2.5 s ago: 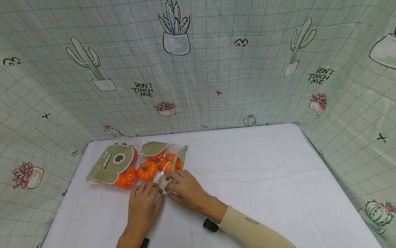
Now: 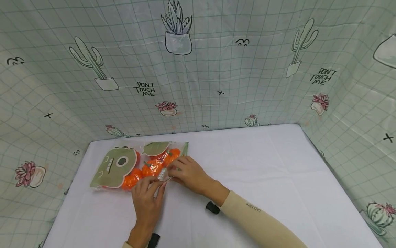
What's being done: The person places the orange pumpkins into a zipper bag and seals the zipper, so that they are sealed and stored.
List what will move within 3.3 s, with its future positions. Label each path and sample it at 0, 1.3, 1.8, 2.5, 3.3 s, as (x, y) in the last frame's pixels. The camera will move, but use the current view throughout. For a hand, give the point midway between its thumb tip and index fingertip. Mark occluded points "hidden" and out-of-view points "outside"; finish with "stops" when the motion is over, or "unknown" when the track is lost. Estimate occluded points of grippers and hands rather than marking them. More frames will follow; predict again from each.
dinosaur-print zipper bag of orange pumpkins: (142, 165) (145, 164) (146, 164) (148, 163) (150, 163)
right hand: (172, 176) (186, 156) (190, 150) (195, 143) (196, 137)

